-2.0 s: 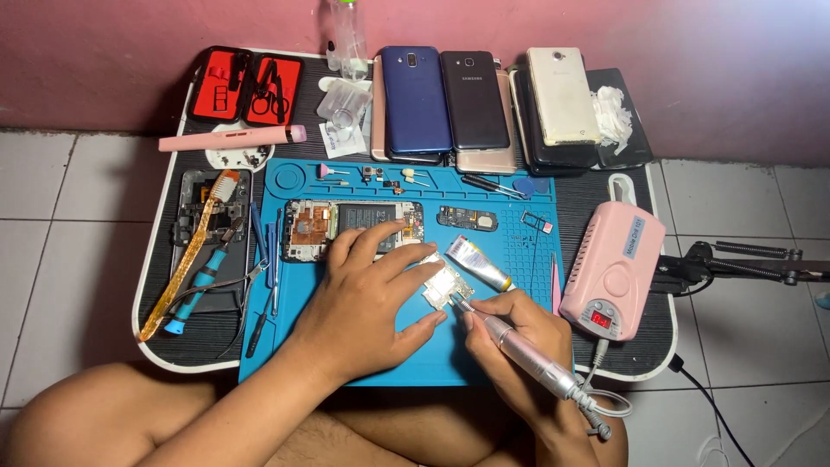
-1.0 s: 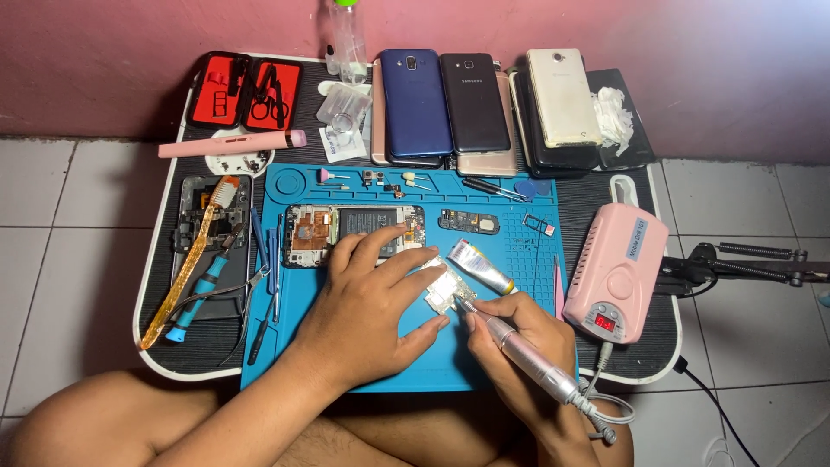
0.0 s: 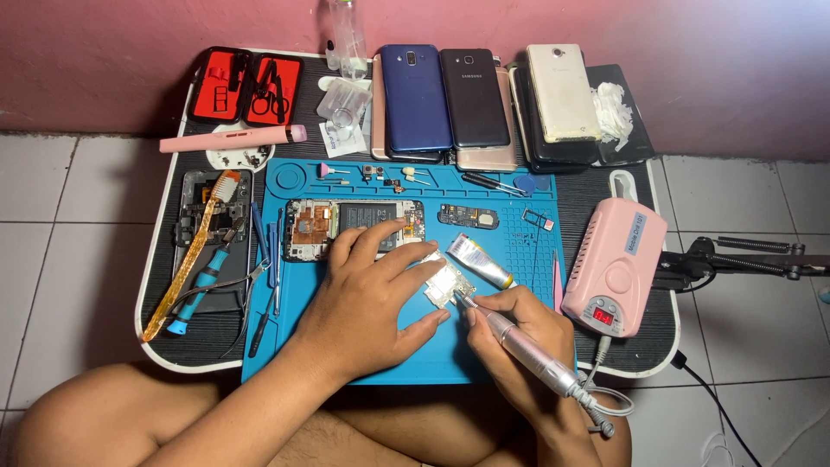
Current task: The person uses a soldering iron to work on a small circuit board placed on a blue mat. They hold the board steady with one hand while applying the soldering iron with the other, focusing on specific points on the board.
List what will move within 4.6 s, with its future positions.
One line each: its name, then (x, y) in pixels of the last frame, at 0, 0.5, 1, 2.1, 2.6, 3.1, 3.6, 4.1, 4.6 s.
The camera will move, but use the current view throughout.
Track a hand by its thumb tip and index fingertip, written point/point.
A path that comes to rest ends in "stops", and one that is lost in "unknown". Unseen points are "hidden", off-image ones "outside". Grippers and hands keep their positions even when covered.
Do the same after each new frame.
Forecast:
silver pen-shaped corded tool: (521, 346) (523, 347) (524, 346) (526, 347) (549, 344) (528, 344) stops
left hand: (445, 316)/(442, 261) (445, 316)/(442, 263) (445, 314)/(441, 263) (447, 310)/(443, 265) (422, 316)/(450, 259) (421, 312)/(437, 266) stops
right hand: (473, 316)/(477, 311) (474, 314)/(480, 312) (474, 316)/(480, 312) (476, 315)/(483, 311) (489, 332)/(491, 310) (479, 327)/(479, 314) stops

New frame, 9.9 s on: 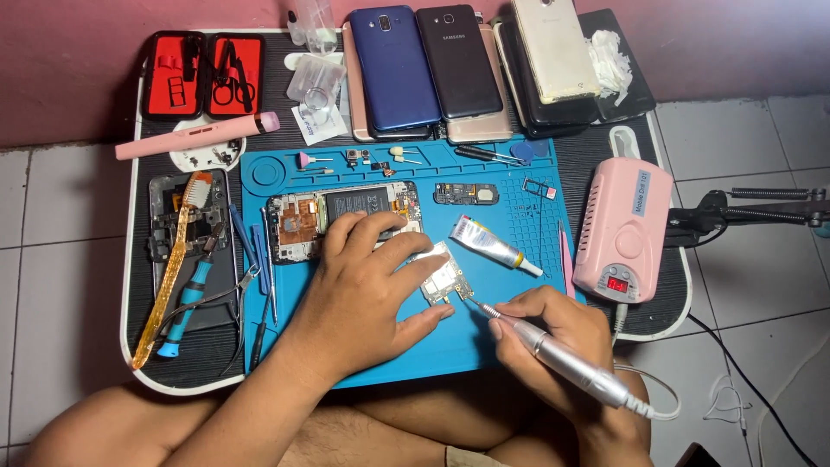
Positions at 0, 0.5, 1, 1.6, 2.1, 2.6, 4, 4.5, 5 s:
silver pen-shaped corded tool: (555, 355) (554, 351) (553, 354) (550, 354) (550, 356) (549, 356) (553, 336) (560, 346) (554, 339)

